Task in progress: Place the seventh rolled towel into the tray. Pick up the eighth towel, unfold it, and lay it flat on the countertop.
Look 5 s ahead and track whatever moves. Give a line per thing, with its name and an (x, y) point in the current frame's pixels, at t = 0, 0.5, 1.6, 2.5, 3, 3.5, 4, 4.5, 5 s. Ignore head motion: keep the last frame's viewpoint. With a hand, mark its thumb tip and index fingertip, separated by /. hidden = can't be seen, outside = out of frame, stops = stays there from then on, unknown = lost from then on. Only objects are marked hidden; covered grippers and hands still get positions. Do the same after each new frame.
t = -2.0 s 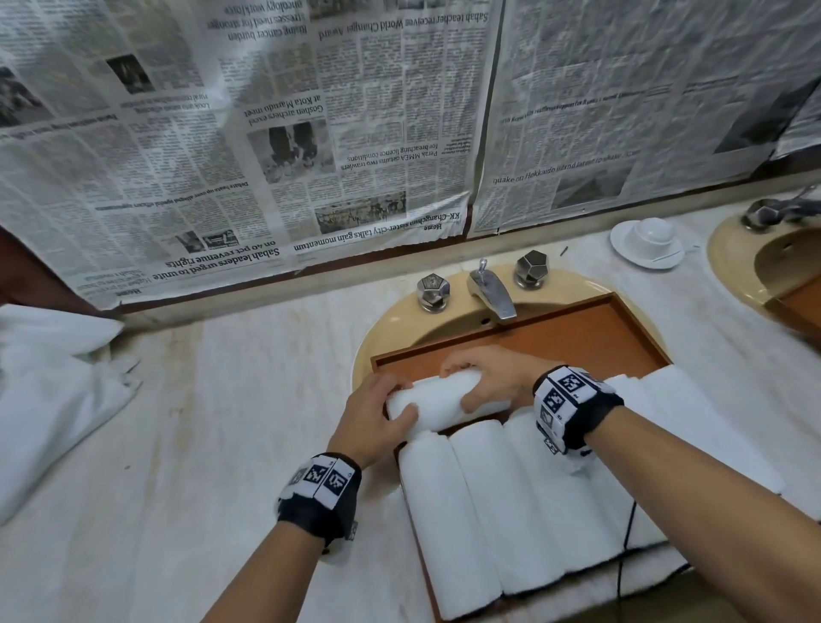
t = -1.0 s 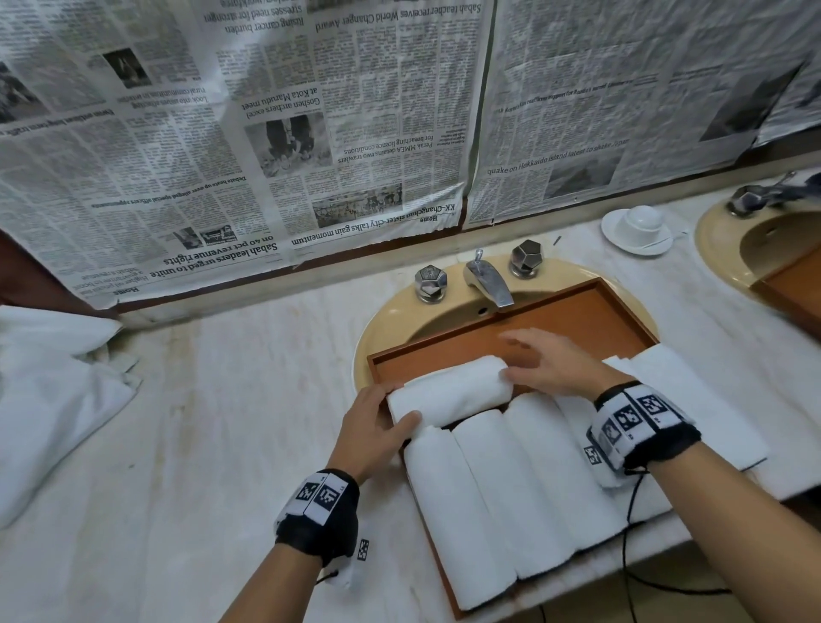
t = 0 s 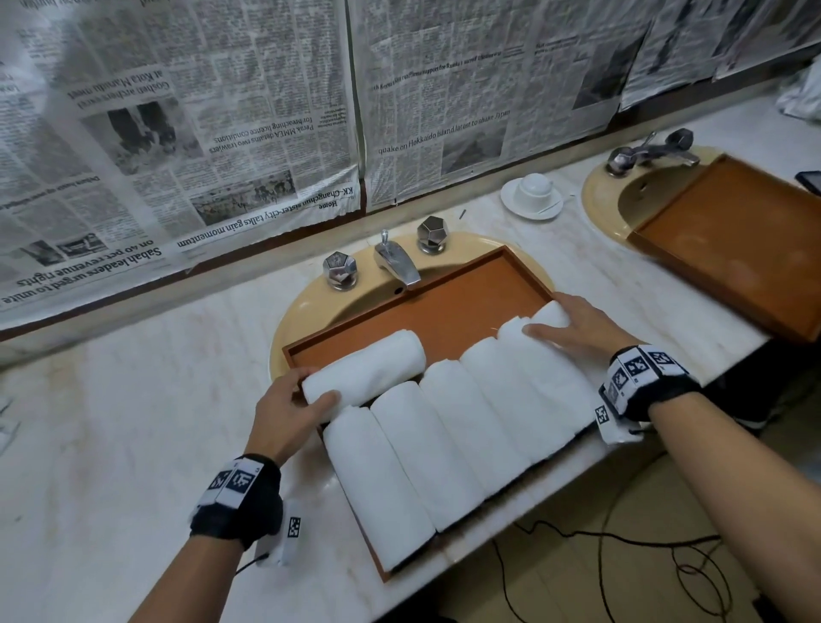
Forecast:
left hand: (334, 393)/(321, 373) (335, 391)/(321, 369) (335, 404)/(310, 372) (51, 616)/(47, 576) outside outside outside outside outside
right hand: (524, 327)/(545, 306) (527, 329)/(554, 302) (512, 344)/(542, 304) (319, 426)/(345, 382) outside/(26, 466) outside outside outside outside

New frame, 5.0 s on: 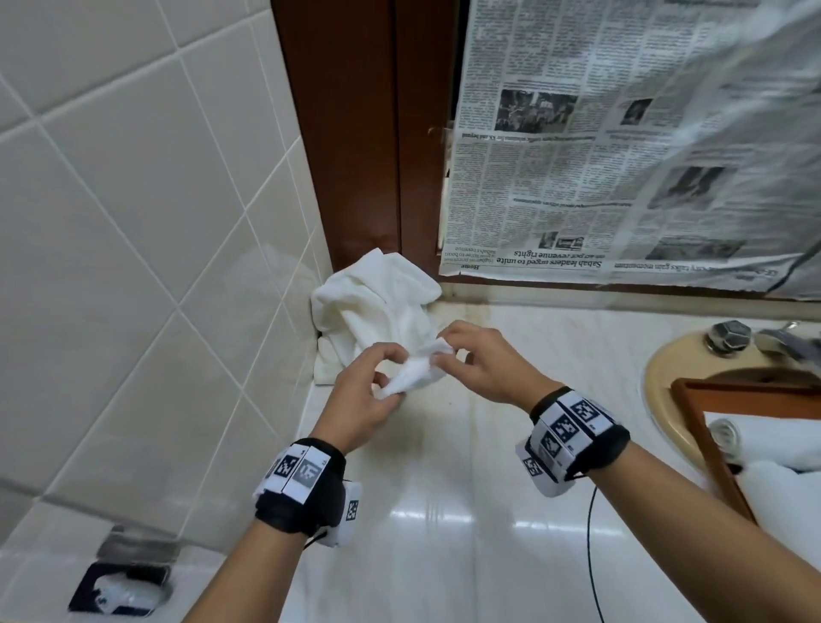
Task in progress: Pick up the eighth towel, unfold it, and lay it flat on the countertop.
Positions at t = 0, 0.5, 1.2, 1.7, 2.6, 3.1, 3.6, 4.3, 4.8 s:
white hand towel: (389, 334) (461, 398) (555, 529) (521, 554) outside outside (555, 580) (531, 535) (517, 498)
left hand: (404, 391)/(409, 361) (417, 436)/(411, 435) (501, 476)/(486, 477) (507, 500)/(504, 506) outside outside (465, 560)/(474, 557) (450, 421)/(440, 423) (455, 346)/(449, 347)
right hand: (433, 357)/(445, 364) (621, 398)/(653, 428) (676, 480)/(680, 490) (586, 535)/(572, 523) outside outside outside (766, 446)/(762, 449) (672, 363)/(677, 366)

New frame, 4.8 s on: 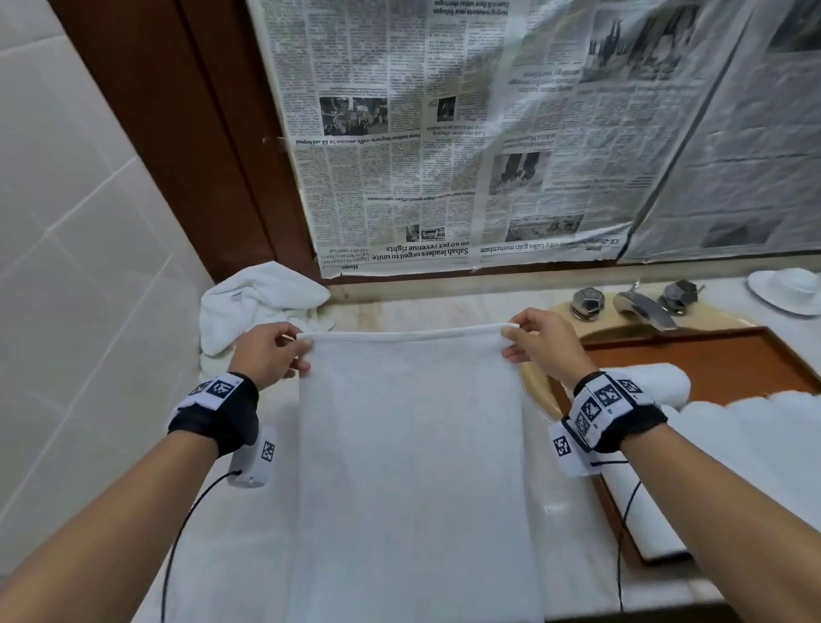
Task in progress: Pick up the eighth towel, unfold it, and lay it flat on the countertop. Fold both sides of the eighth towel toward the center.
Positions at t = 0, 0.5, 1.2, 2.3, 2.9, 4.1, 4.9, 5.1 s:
white hand towel: (414, 482) (420, 461) (425, 473) (425, 473) (425, 473) (425, 473) (425, 473) (421, 463)
left hand: (308, 342)/(303, 343) (335, 318)/(333, 320) (369, 353)/(353, 336) (403, 430)/(398, 403) (376, 443)/(366, 417) (378, 370)/(361, 353) (400, 330)/(395, 311) (459, 317)/(454, 309)
right hand: (505, 330)/(510, 332) (484, 306)/(488, 311) (447, 355)/(455, 330) (418, 440)/(421, 415) (440, 446)/(448, 411) (452, 353)/(459, 332) (495, 361)/(493, 356) (505, 372)/(502, 371)

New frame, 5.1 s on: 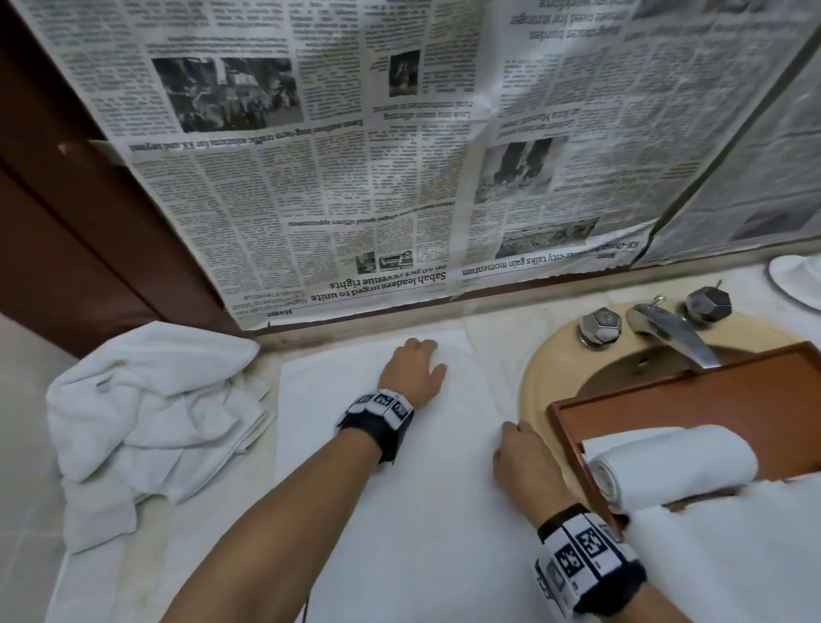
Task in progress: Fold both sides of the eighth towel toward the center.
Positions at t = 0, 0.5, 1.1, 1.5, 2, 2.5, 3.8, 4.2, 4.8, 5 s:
white hand towel: (404, 507) (404, 512) (400, 517) (381, 526) (373, 522) (384, 515) (385, 528) (377, 525) (360, 529) (355, 526)
left hand: (441, 366)/(431, 348) (483, 361)/(469, 351) (434, 356)/(431, 349) (326, 376)/(331, 370) (268, 395)/(278, 390) (268, 392)/(281, 385) (286, 496)/(277, 523) (287, 567)/(289, 585) (252, 586)/(253, 614) (236, 594)/(233, 620)
right hand: (508, 444)/(503, 437) (510, 450)/(507, 443) (495, 479)/(507, 489) (390, 503)/(414, 512) (293, 521)/(308, 527) (300, 526)/(313, 533) outside outside outside outside

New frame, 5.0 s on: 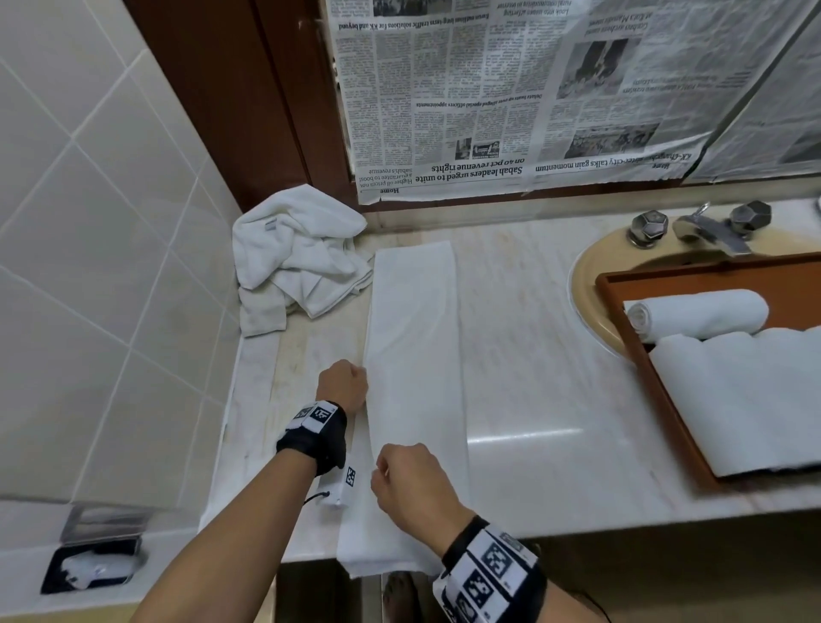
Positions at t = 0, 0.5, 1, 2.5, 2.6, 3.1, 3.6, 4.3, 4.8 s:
white hand towel: (416, 398) (420, 398) (437, 392) (463, 374) (464, 374) (463, 377) (458, 379) (446, 388) (446, 388)
left hand: (359, 368)/(356, 384) (363, 368)/(353, 381) (382, 348)/(392, 331) (434, 436)/(423, 452) (432, 448)/(420, 463) (429, 455)/(417, 470) (411, 459)/(405, 469) (426, 475)/(417, 435) (435, 434)/(426, 398)
right hand: (376, 462)/(382, 471) (358, 504)/(360, 489) (438, 420)/(450, 382) (454, 529)/(457, 520) (453, 527)/(451, 518) (430, 582)/(422, 559) (471, 493)/(477, 453) (481, 468)/(489, 425) (470, 431)/(469, 398)

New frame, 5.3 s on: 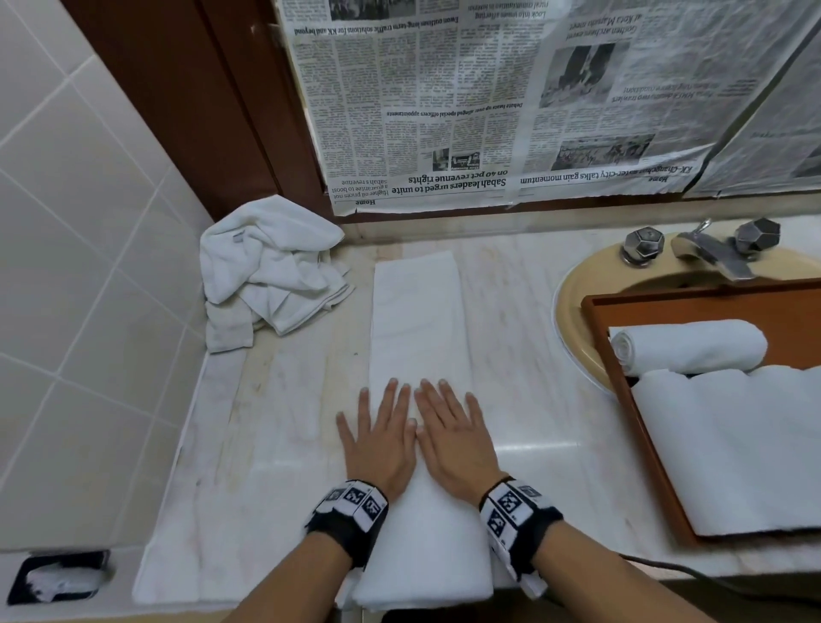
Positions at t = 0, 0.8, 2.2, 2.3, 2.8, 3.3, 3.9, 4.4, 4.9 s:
white hand towel: (422, 411) (422, 411) (422, 411) (422, 411) (424, 407) (437, 383) (442, 406) stops
left hand: (407, 418)/(404, 383) (384, 358)/(368, 330) (407, 288)/(404, 267) (401, 285)/(393, 263) (403, 385)/(399, 355) (423, 341)/(408, 313) (425, 374)/(421, 345) (411, 368)/(403, 341) (400, 419)/(396, 386)
right hand: (421, 429)/(421, 397) (433, 365)/(441, 334) (417, 292)/(418, 271) (429, 284)/(434, 261) (434, 392)/(433, 361) (447, 348)/(452, 321) (447, 380)/(445, 350) (471, 369)/(473, 342) (470, 435)/(472, 396)

